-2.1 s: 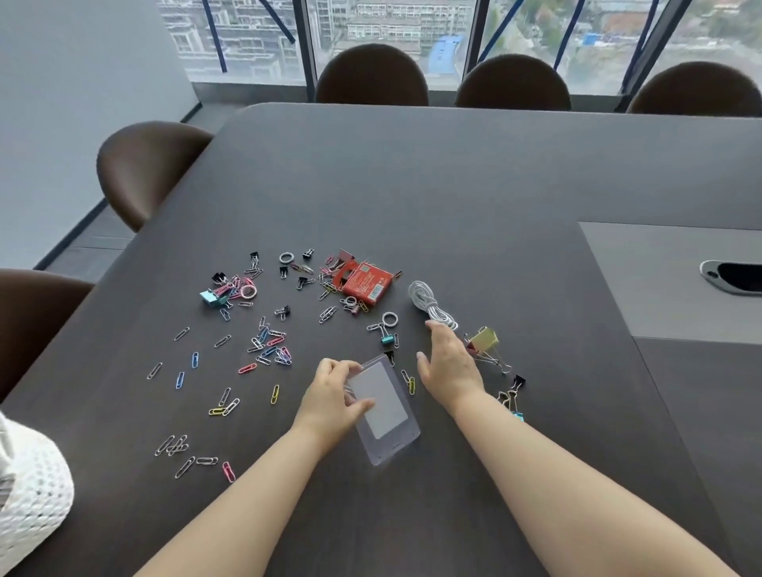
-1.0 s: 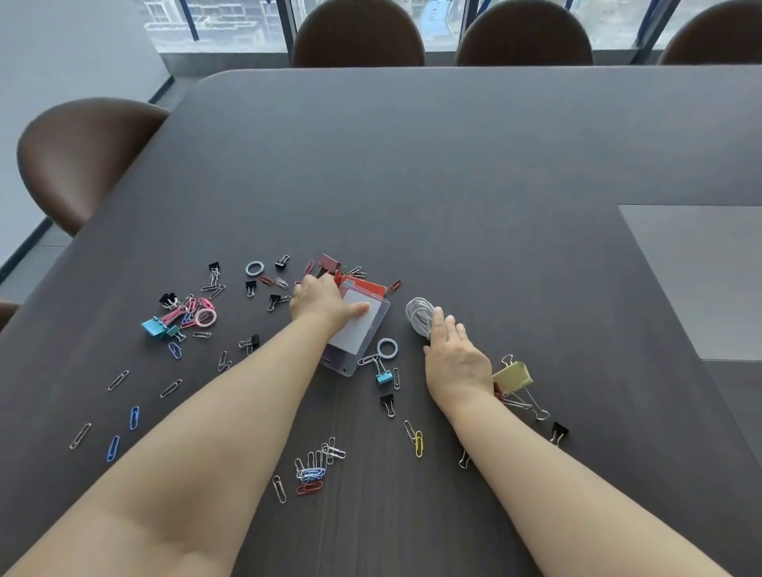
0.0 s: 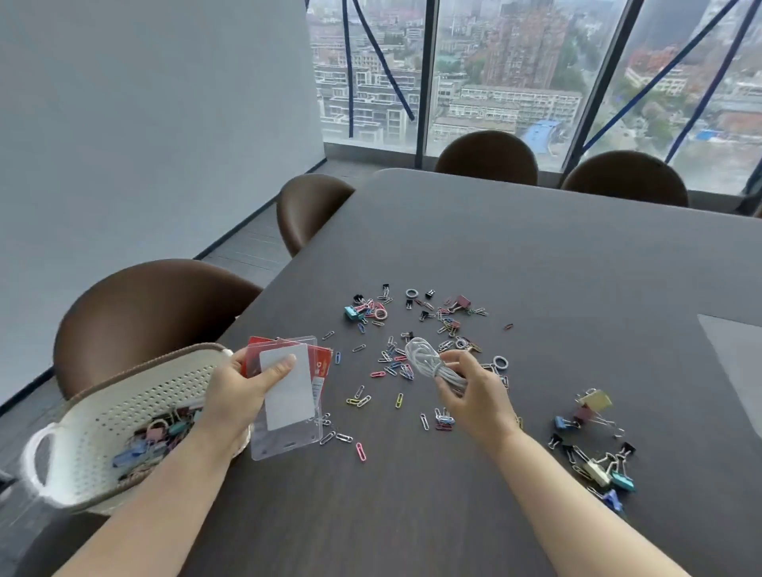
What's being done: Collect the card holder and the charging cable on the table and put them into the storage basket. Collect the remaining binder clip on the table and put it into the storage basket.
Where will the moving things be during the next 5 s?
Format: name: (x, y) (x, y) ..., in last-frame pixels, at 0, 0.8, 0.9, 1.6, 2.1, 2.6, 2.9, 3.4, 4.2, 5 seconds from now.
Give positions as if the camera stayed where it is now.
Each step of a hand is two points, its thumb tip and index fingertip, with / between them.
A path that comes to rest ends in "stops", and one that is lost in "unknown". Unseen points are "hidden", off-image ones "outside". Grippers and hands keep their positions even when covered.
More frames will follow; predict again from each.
clear plastic card holder: (287, 397) (100, 476) stops
small red box: (312, 360) hidden hidden (170, 446) stops
coiled white charging cable: (433, 363) (209, 363) (195, 373) (192, 412) stops
bunch of binder clips with a large yellow one: (596, 450) (596, 450) (596, 450) (596, 450) (596, 450) (596, 450) (599, 441) (587, 426) (552, 433) (422, 400)
handful of paper clips with a teal binder clip: (497, 379) (497, 379) (497, 379) (497, 379) (497, 379) (497, 379) (497, 379) (499, 381) (473, 396) (271, 388)
left hand: (294, 354)/(282, 352) (133, 398)/(123, 369) (119, 401)/(111, 367) (282, 426)/(289, 416) (380, 460)/(358, 411) (475, 434)/(467, 388) (493, 413)/(487, 370) (522, 425)/(522, 371) (504, 404)/(483, 410) (290, 371)/(277, 396)
right hand: (435, 380)/(437, 362) (176, 383)/(181, 362) (163, 391)/(165, 371) (364, 423)/(362, 420) (461, 500)/(480, 459) (539, 479)/(600, 465) (570, 450)/(626, 439) (544, 428)/(603, 390) (530, 436)/(566, 417) (392, 412)/(426, 397)

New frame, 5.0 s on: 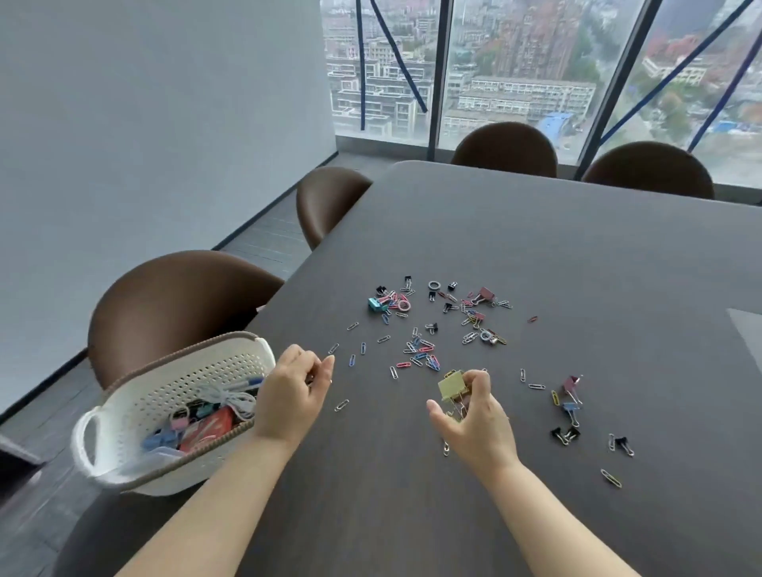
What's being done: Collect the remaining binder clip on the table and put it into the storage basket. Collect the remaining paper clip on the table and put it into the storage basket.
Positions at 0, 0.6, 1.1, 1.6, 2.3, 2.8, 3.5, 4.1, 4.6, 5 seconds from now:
bunch of binder clips with a large yellow one: (455, 389) (213, 366) (195, 391) (177, 414) stops
handful of paper clips with a teal binder clip: (308, 375) (146, 406) hidden hidden hidden hidden hidden hidden hidden hidden
bunch of pink and black binder clips: (570, 399) (570, 399) (570, 399) (570, 399) (571, 398) (541, 389) (534, 421) (439, 381) (231, 388) hidden
small handful of paper clips: hidden (455, 435) (455, 435) (455, 435) (473, 400) (471, 388) (463, 404) (335, 396) (172, 396) (197, 392)
left hand: (331, 357)/(316, 382) (152, 387)/(155, 390) (180, 382)/(181, 390) (421, 446)/(417, 411) (511, 414)/(481, 367) (490, 387)/(477, 378) (495, 392)/(465, 411) (363, 377)/(335, 407) (178, 381)/(186, 379) (210, 370)/(200, 379)
right hand: (429, 400)/(462, 386) (164, 377)/(202, 345) (236, 381)/(240, 381) (491, 449)/(493, 440) (551, 423)/(616, 392) (533, 390)/(542, 367) (520, 437)/(543, 419) (424, 381)/(439, 373) (224, 386)/(227, 357) (259, 360)/(282, 376)

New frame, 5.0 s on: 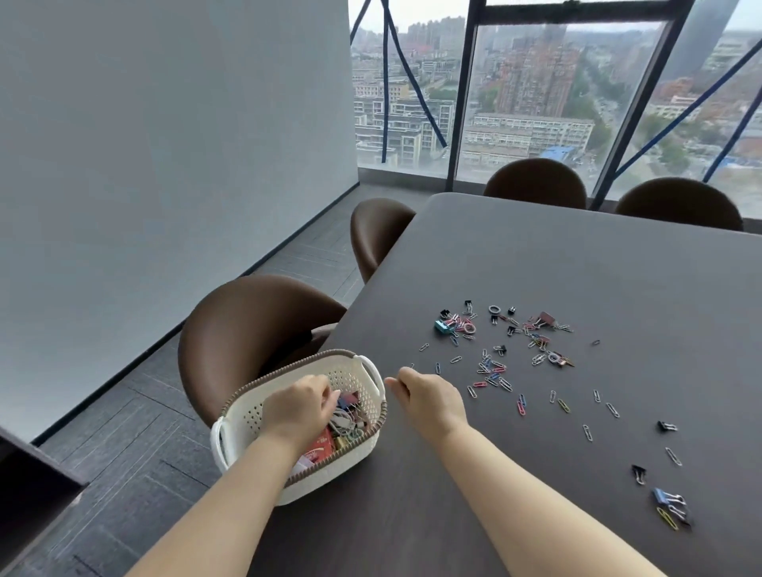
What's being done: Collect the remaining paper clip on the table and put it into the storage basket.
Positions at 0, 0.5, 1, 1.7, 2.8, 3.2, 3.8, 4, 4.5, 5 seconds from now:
bunch of clips with a large turquoise binder clip: (451, 325) (451, 325) (451, 325) (451, 325) (451, 325) (451, 325) (451, 325) (451, 325) (487, 409) (484, 421)
left hand: (338, 383)/(326, 391) (517, 486)/(495, 447) (546, 471)/(519, 425) (538, 384)/(519, 357) (494, 321)/(495, 304) (487, 333)/(494, 317) (457, 350)/(442, 332) (464, 354)/(440, 335) (504, 394)/(491, 378) (473, 337)/(461, 317)
right hand: (389, 374)/(409, 389) (618, 485)/(625, 464) (637, 491)/(678, 464) (568, 377)/(569, 359) (524, 321)/(519, 305) (516, 332)/(509, 314) (516, 332)/(511, 315) (499, 330)/(497, 315) (526, 385)/(511, 385) (565, 341)/(575, 323)

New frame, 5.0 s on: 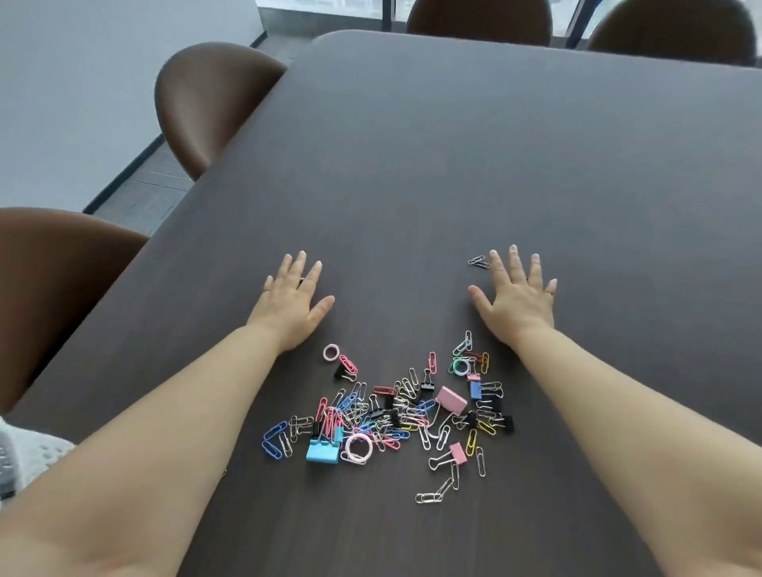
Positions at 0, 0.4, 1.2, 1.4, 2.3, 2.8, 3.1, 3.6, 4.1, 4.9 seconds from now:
bunch of clips with a large turquoise binder clip: (333, 438) (333, 438) (333, 438) (333, 438) (338, 562) (358, 534) (357, 548) outside outside outside
bunch of clips with a large pink binder clip: (450, 401) (450, 401) (450, 401) (450, 401) outside (462, 572) (458, 575) (416, 563) (212, 542) outside
left hand: (328, 296)/(314, 261) (351, 334)/(351, 302) (251, 395)/(220, 353) (263, 404)/(236, 363) outside/(357, 512) outside/(368, 526) outside/(352, 565) outside outside outside
right hand: (473, 288)/(493, 253) (432, 329)/(422, 299) (370, 415)/(372, 364) (377, 436)/(371, 386) outside/(438, 559) outside/(453, 553) outside outside outside outside

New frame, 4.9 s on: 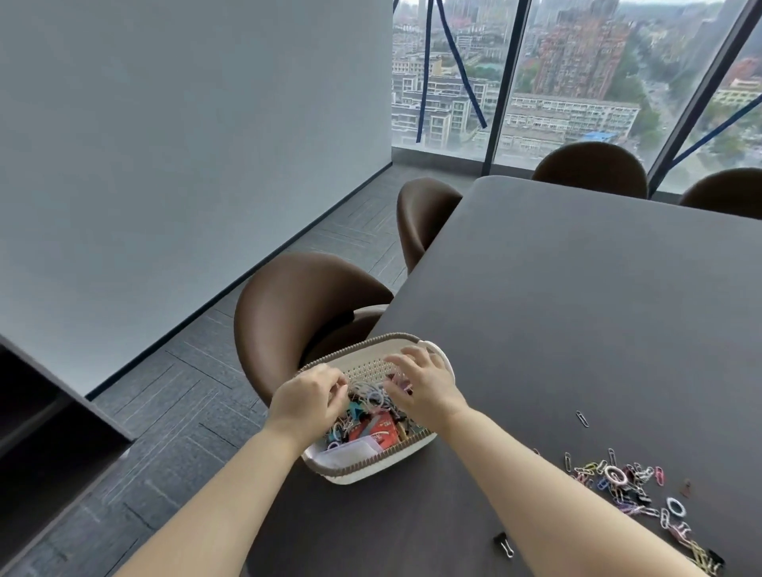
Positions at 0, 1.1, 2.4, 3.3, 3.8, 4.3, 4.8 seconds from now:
handful of colored paper clips: (550, 499) (550, 499) (562, 484) (497, 422) (349, 381) (342, 393) hidden
handful of clips and rings: (641, 490) (641, 490) (625, 500) (604, 425) (432, 374) (401, 380) hidden
left hand: (344, 383)/(344, 384) outside/(535, 500) (585, 484)/(561, 477) (532, 416)/(493, 425) (368, 366)/(354, 380) (347, 381)/(356, 379) (362, 378)/(360, 377)
right hand: (384, 379)/(381, 358) outside/(702, 532) (615, 488)/(628, 487) (594, 410)/(624, 433) (418, 367)/(435, 384) (389, 368)/(397, 375) (417, 383)/(408, 355)

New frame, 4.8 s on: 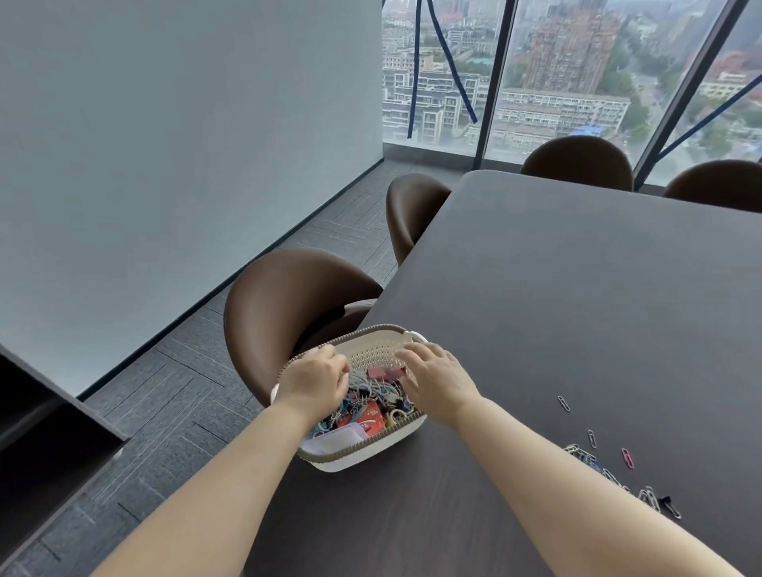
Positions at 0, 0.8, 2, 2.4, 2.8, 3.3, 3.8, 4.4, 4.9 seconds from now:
handful of colored paper clips: (586, 459) (586, 459) (571, 441) (568, 432) (483, 365) (343, 379) (328, 380) hidden hidden
handful of paper clips with a black binder clip: (658, 502) (658, 502) (637, 452) (636, 452) (590, 396) (416, 347) (386, 362) hidden hidden
left hand: (347, 366)/(347, 366) (583, 514)/(539, 447) (586, 442)/(564, 443) (578, 432)/(552, 436) (506, 357)/(479, 366) (359, 367)/(359, 364) (339, 368)/(334, 372) (422, 388)/(420, 390) (540, 520)/(484, 455)
right hand: (401, 370)/(393, 344) (637, 531)/(673, 490) (605, 454)/(620, 463) (609, 470)/(633, 467) (556, 390)/(574, 397) (401, 342)/(413, 340) (375, 366)/(378, 363) (481, 377)/(473, 354) (622, 498)/(634, 460)

